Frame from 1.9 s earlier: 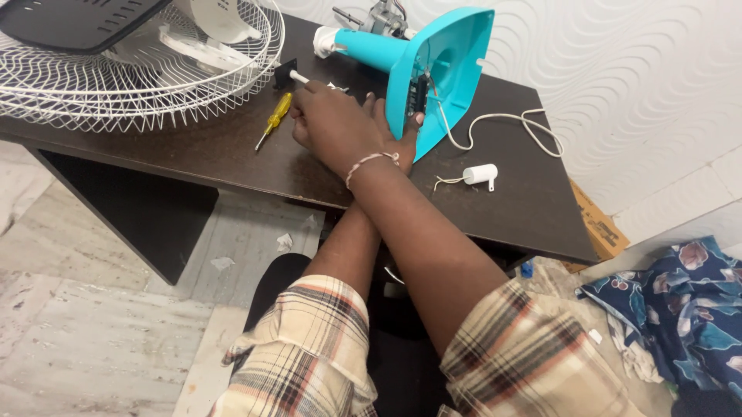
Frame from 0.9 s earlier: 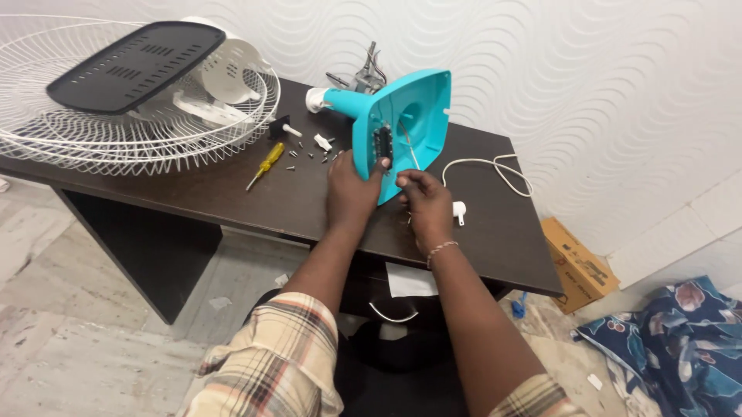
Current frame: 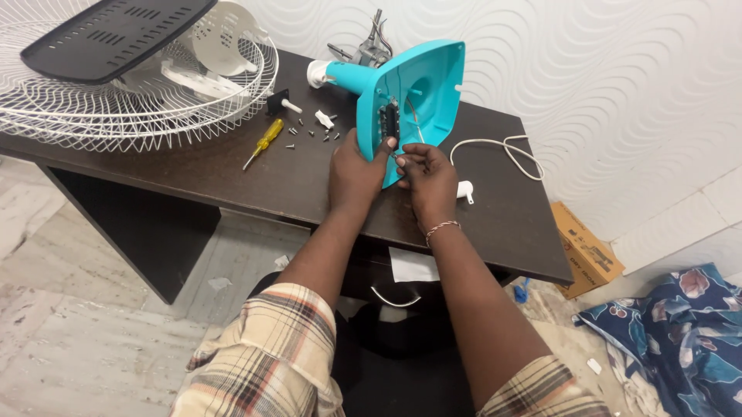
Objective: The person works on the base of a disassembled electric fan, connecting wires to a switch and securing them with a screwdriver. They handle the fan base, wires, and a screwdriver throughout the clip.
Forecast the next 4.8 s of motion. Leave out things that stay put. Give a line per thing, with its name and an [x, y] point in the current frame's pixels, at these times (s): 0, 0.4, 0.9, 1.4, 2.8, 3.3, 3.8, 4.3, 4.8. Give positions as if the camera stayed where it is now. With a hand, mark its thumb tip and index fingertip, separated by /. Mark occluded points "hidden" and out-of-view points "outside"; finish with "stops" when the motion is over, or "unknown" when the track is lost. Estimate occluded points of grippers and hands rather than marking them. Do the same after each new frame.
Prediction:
yellow screwdriver: [265, 141] [265, 141] [265, 141] [265, 141] [265, 141] [265, 141] [263, 138] [274, 167] [353, 161]
small metal screw: [394, 155] [394, 157] [394, 155] [395, 151] [386, 142] hidden hidden hidden hidden
left hand: [393, 140]/[376, 144] [392, 141]/[376, 144] [392, 140]/[376, 140] [395, 146]/[376, 141] [390, 156]/[367, 148] [402, 152]/[368, 137] stops
right hand: [401, 157]/[404, 149] [401, 158]/[407, 149] [401, 155]/[406, 148] [400, 154]/[400, 152] [398, 164]/[393, 149] [288, 153]/[255, 129] [287, 162]/[258, 146] [287, 164]/[281, 167] [279, 140]/[256, 114]

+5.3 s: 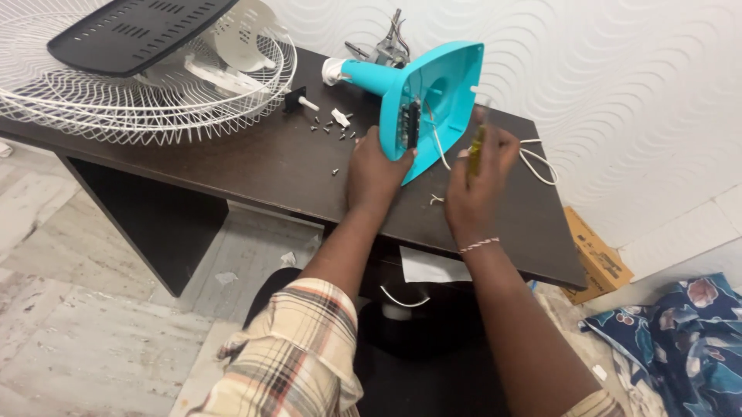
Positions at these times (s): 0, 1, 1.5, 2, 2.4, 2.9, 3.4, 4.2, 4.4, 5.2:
yellow screwdriver: [475, 154] [456, 176] [457, 175] [461, 169] [458, 175] [461, 167] [455, 174] [458, 169] stops
right hand: [466, 147]/[483, 111] [458, 180]/[462, 173] [459, 174]/[470, 169] [473, 169]/[477, 170] [471, 167]/[472, 173] [467, 171]/[477, 167] [470, 164]/[474, 191] [474, 169]/[475, 165] stops

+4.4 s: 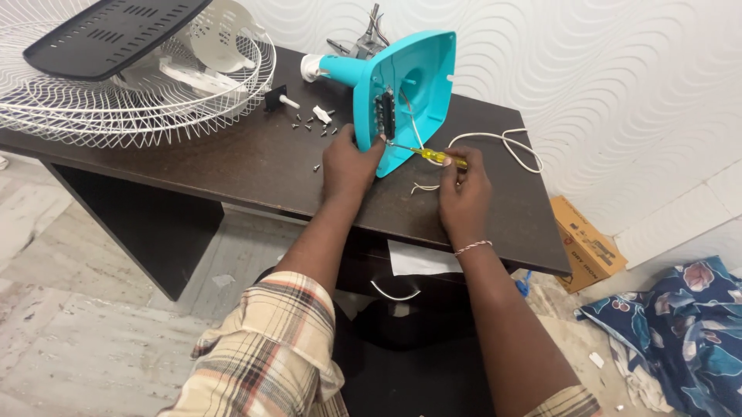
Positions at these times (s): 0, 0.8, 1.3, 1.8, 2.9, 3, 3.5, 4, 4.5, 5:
right hand: [447, 160]/[451, 153] [447, 158]/[456, 152] [447, 152]/[448, 178] [443, 157]/[449, 156] [445, 153]/[449, 173] [446, 152]/[444, 177] [446, 158]/[453, 152] [441, 153]/[441, 173] [442, 156]/[451, 154] [444, 153]/[453, 176]

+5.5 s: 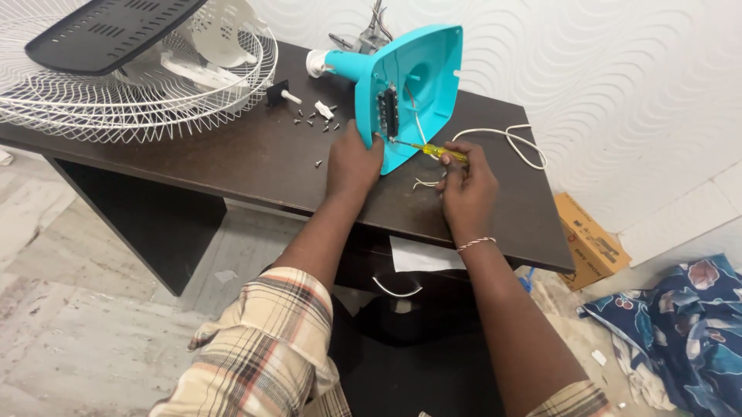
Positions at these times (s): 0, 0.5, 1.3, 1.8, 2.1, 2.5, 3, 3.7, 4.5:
left hand: [378, 134]/[364, 133] [377, 134]/[364, 135] [380, 136]/[367, 135] [378, 135]/[364, 136] [378, 135]/[365, 134] [379, 137]/[366, 136] [385, 149]/[348, 91] [381, 152]/[350, 107] [379, 154]/[353, 104]
right hand: [445, 154]/[447, 147] [446, 150]/[455, 175] [440, 155]/[453, 161] [439, 160]/[451, 154] [440, 159]/[448, 155] [441, 153]/[452, 164] [439, 160]/[450, 152] [433, 157]/[438, 148] [432, 146]/[442, 148]

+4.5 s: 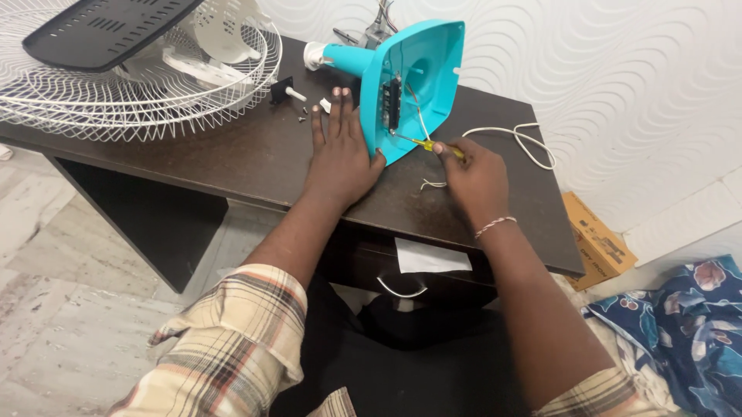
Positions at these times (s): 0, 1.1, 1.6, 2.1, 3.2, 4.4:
yellow screwdriver: [432, 147] [480, 158] [504, 157] [507, 162] [481, 168] hidden
white capacitor with wires: hidden [465, 180] [465, 180] [465, 180] [465, 180] [450, 176]
left hand: [380, 153]/[354, 102] [390, 157]/[352, 99] [368, 158]/[349, 105] [307, 154]/[298, 135] [304, 143]/[304, 137] [430, 160]/[428, 148]
right hand: [436, 145]/[445, 147] [483, 158]/[493, 163] [518, 151]/[522, 150] [515, 165]/[524, 162] [496, 170]/[501, 160] [444, 185]/[448, 157]

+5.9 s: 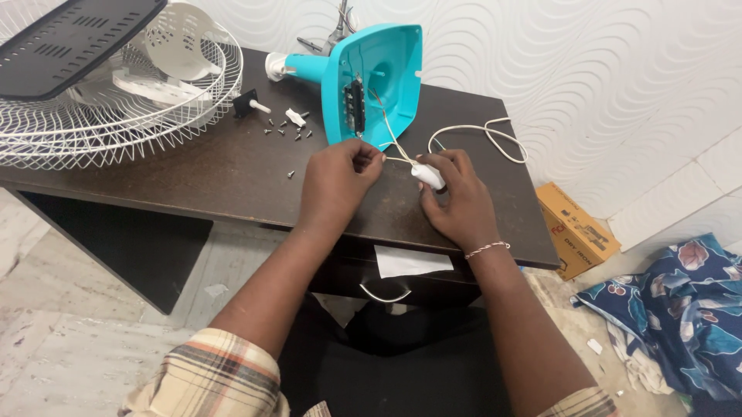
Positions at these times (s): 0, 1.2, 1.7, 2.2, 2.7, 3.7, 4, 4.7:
turquoise fan base: [372, 87] [371, 80] [371, 84] [378, 76] [372, 67] [372, 67] [372, 67] [368, 74]
white capacitor with wires: [428, 176] [419, 111] [403, 124] [395, 169] [410, 145] [395, 135] [390, 132] hidden
left hand: [380, 158]/[375, 156] [363, 92]/[316, 40] [357, 92]/[341, 60] [353, 94]/[324, 55] [417, 144]/[408, 110] [407, 134]/[392, 110] [402, 129]/[379, 115] [356, 102]/[309, 60]
right hand: [423, 186]/[420, 159] [409, 74]/[406, 64] [382, 89]/[390, 84] [394, 79]/[399, 80] [457, 58]/[405, 67] [412, 82]/[405, 82] [397, 87]/[391, 88] [370, 97]/[369, 97]

